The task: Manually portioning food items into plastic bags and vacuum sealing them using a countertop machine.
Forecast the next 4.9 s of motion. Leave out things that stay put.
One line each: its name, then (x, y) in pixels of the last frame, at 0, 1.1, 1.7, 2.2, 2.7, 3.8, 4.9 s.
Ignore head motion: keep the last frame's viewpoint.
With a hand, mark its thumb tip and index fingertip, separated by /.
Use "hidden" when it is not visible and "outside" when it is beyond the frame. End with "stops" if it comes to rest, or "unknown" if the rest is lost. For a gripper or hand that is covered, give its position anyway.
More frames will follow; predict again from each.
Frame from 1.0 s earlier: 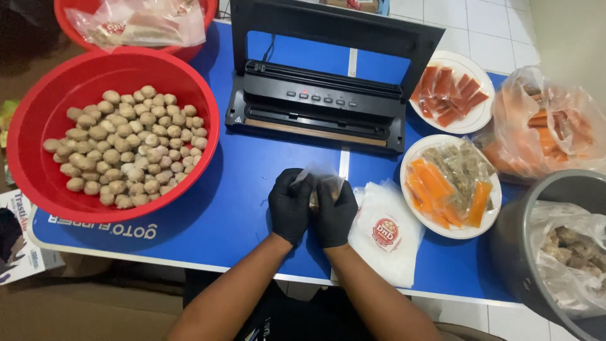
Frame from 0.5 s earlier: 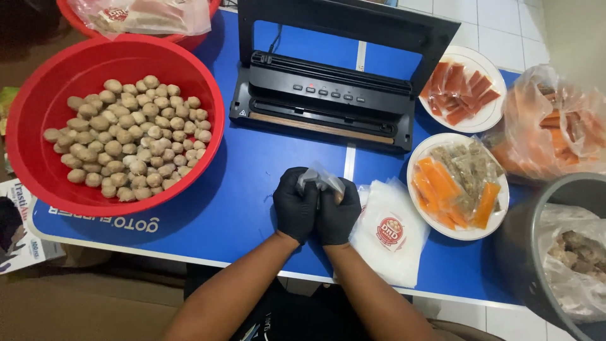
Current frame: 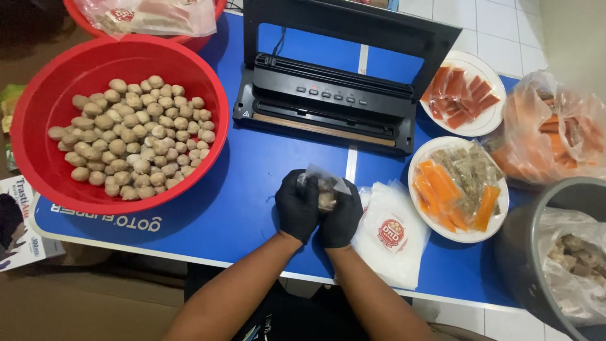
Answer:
small clear plastic bag of meatballs with red logo: (325, 192) (319, 192) (322, 164) (323, 155) (323, 154) (330, 151) (329, 146)
left hand: (313, 174)/(310, 174) (294, 159)/(308, 165) (306, 127)/(302, 130) (310, 122)/(301, 128) (308, 124)/(308, 120) (353, 170)/(330, 121) (352, 182)/(338, 130)
right hand: (322, 184)/(330, 180) (354, 169)/(350, 168) (349, 137)/(345, 149) (344, 128)/(353, 139) (347, 128)/(352, 128) (349, 139)/(353, 127) (346, 137)/(351, 125)

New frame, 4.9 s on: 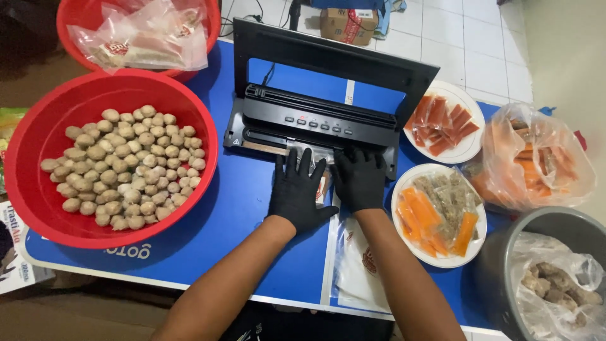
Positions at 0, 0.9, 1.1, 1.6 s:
black vacuum sealer lid: (335, 57) (335, 57) (332, 58) (320, 86)
right hand: (332, 166)/(336, 154) (346, 147)/(353, 135) (397, 66)/(419, 38) (394, 114)/(403, 97)

